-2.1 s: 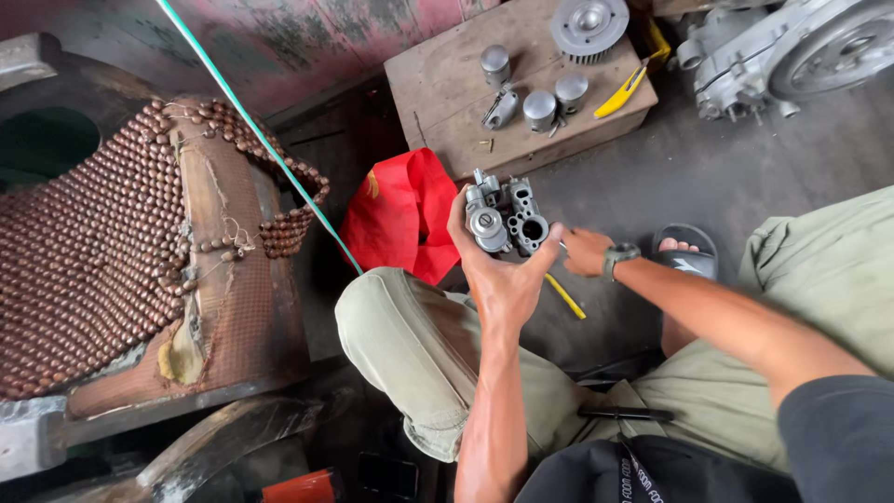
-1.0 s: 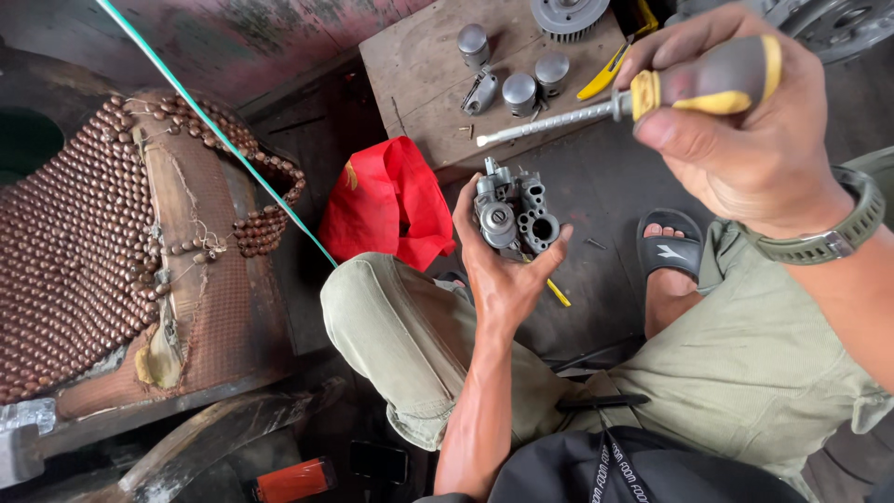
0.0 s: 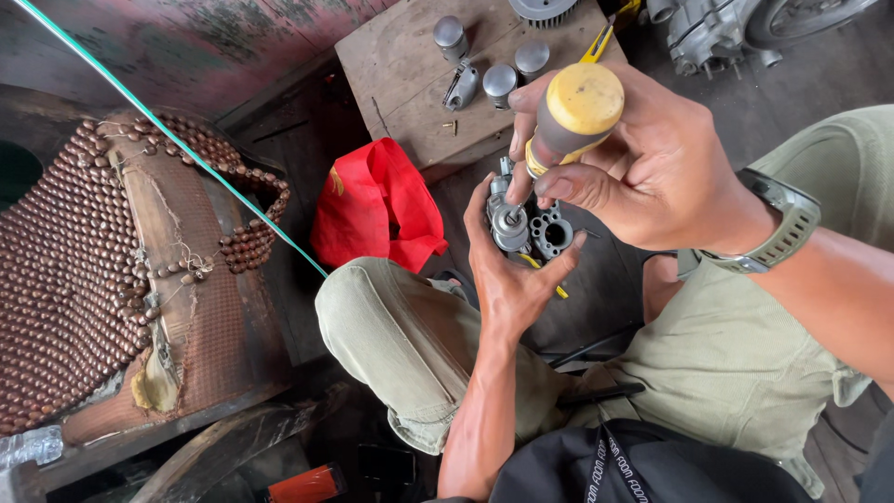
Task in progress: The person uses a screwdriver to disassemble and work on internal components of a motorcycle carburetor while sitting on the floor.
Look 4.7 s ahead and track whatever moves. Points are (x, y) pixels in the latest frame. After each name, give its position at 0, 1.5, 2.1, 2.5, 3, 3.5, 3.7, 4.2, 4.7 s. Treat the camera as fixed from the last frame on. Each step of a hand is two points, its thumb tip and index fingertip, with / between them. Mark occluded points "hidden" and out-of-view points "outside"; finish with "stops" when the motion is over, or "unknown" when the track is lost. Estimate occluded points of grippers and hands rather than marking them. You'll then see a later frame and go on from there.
yellow and grey handled screwdriver: (552, 147) (536, 165) (504, 164) (511, 187) (514, 173) (521, 179) (514, 177) (529, 179) (515, 172)
right hand: (544, 183)/(530, 124) (511, 199)/(505, 182) (509, 207)/(503, 188) (499, 222)/(504, 197) (504, 211)/(503, 190) (504, 214)/(496, 193) (498, 216)/(513, 199) (503, 219)/(507, 202) (503, 211)/(496, 196)

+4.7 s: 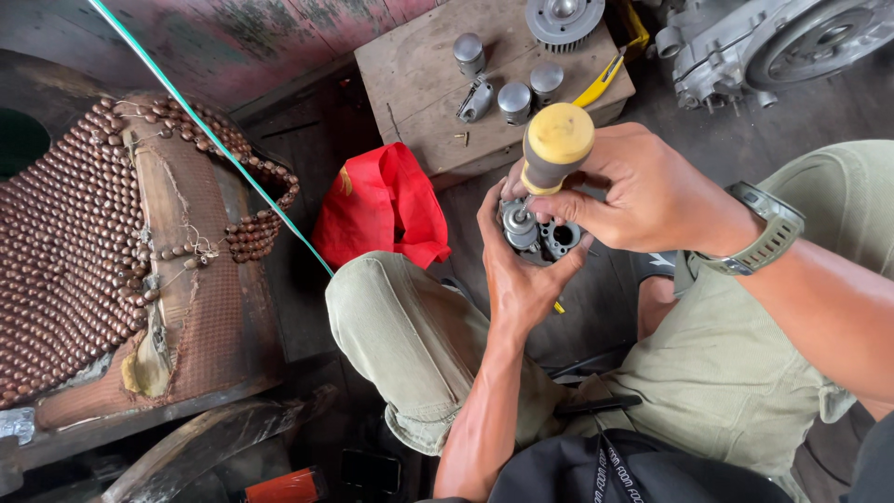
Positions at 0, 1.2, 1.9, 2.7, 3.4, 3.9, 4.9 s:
yellow and grey handled screwdriver: (546, 170) (578, 146) (562, 156) (555, 172) (546, 181) (537, 171) (548, 194)
right hand: (532, 207)/(524, 193) (535, 177)/(540, 180) (529, 197)/(530, 182) (526, 194)/(523, 196) (510, 216)/(531, 205) (516, 208)/(534, 199) (514, 217)/(511, 208)

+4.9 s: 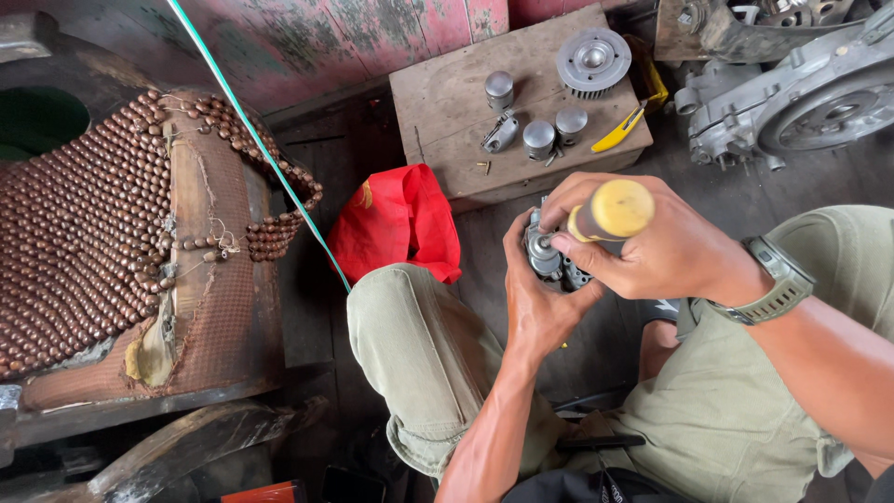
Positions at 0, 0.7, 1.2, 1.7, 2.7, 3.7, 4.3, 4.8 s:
yellow and grey handled screwdriver: (588, 222) (576, 211) (590, 206) (584, 195) (585, 200) (572, 207) (572, 202) (572, 213)
right hand: (554, 240)/(550, 232) (546, 243)/(551, 221) (550, 243)/(554, 222) (551, 235)/(573, 233) (570, 224)/(564, 211) (560, 235)/(545, 195) (561, 236)/(551, 194) (554, 244)/(563, 205)

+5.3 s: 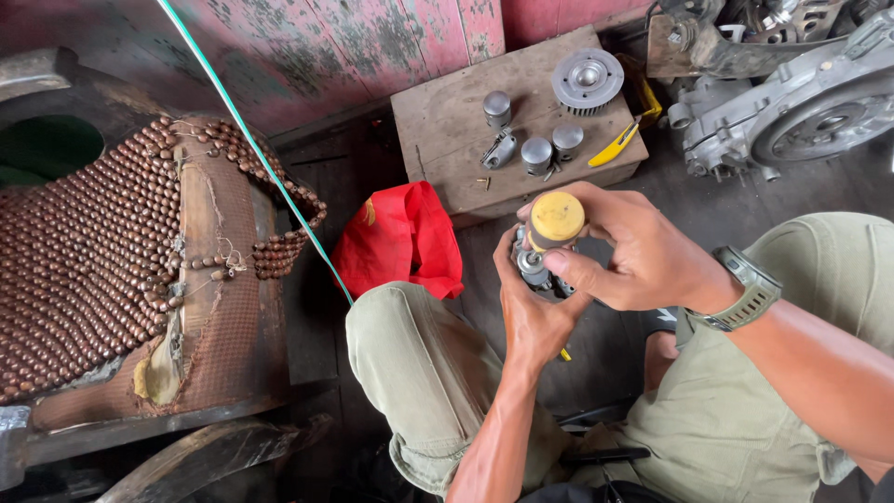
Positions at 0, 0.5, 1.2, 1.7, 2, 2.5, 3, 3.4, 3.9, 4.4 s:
grey metal carburetor: (538, 270) (536, 270) (536, 267) (533, 266) (535, 266) (534, 264) (533, 266) (522, 259) (529, 262) (531, 263)
yellow and grey handled screwdriver: (548, 233) (544, 235) (551, 231) (550, 240) (551, 236) (555, 235) (557, 227) stops
left hand: (591, 279)/(518, 230) (586, 278)/(515, 230) (586, 278)/(513, 231) (587, 277)/(512, 229) (586, 279)/(512, 231) (584, 281)/(512, 232) (587, 272)/(505, 232) (584, 268)/(499, 232) (588, 271)/(507, 235) (587, 272)/(509, 234)
right hand: (551, 259)/(534, 217) (540, 263)/(551, 222) (533, 260)/(541, 218) (540, 270)/(528, 226) (542, 263)/(530, 222) (538, 260)/(551, 224) (536, 242)/(527, 225) (541, 234)/(524, 221) (535, 235)/(537, 227) (537, 237)/(542, 191)

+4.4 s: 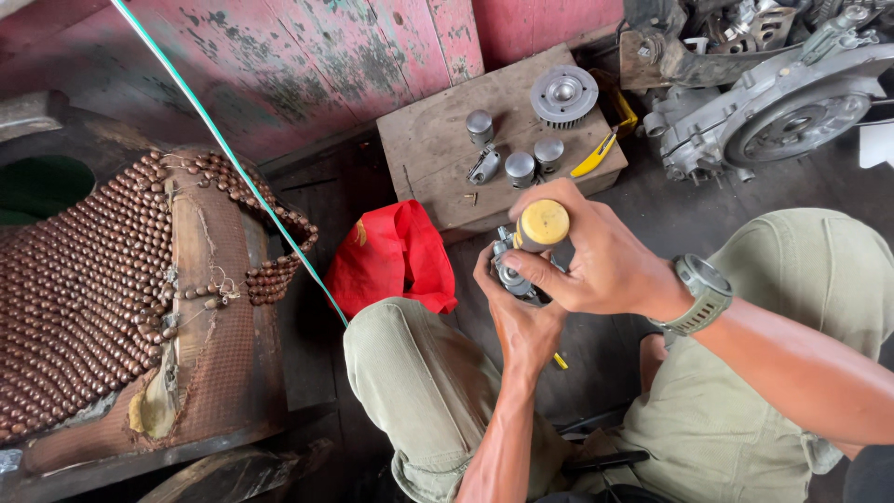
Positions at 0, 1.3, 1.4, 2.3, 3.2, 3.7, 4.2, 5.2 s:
yellow and grey handled screwdriver: (534, 236) (561, 259) (560, 259) (560, 253) (561, 247) (569, 247) (566, 243) (564, 256)
left hand: (571, 279)/(494, 247) (572, 273)/(500, 229) (572, 272)/(500, 231) (560, 271)/(488, 235) (557, 273)/(484, 237) (566, 274)/(497, 235) (555, 277)/(483, 239) (558, 264)/(484, 237)
right hand: (517, 248)/(518, 204) (556, 248)/(578, 237) (558, 244)/(578, 240) (541, 227)/(573, 240) (547, 223)/(570, 232) (559, 228)/(574, 230) (560, 217)/(577, 223) (549, 241)/(571, 240)

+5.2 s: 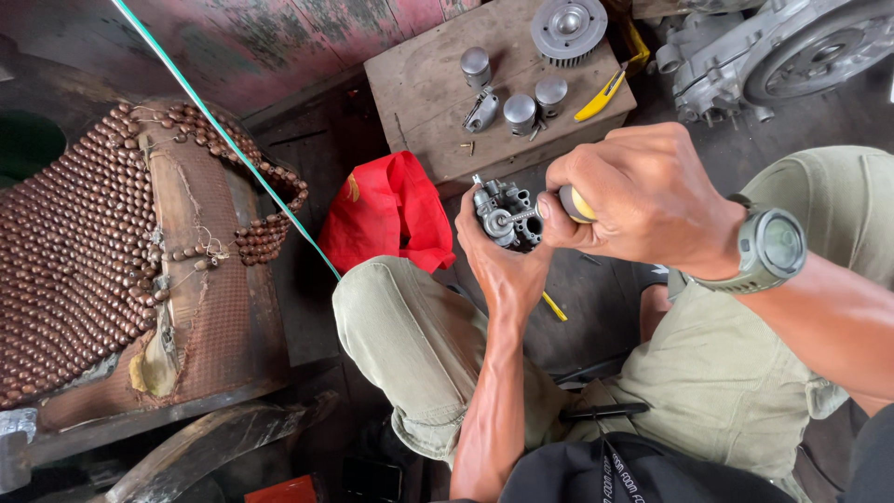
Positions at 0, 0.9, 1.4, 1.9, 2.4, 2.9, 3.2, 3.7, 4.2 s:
yellow and grey handled screwdriver: (563, 205) (567, 207) (568, 203) (562, 212) (557, 223) (562, 206) (560, 222) stops
right hand: (546, 189)/(571, 187) (541, 196)/(568, 188) (557, 171)/(587, 187) (541, 202)/(570, 195) (552, 200)/(572, 205) (552, 173)/(575, 188) (540, 206)/(560, 201) (550, 189)/(574, 208) (545, 191)/(575, 210)

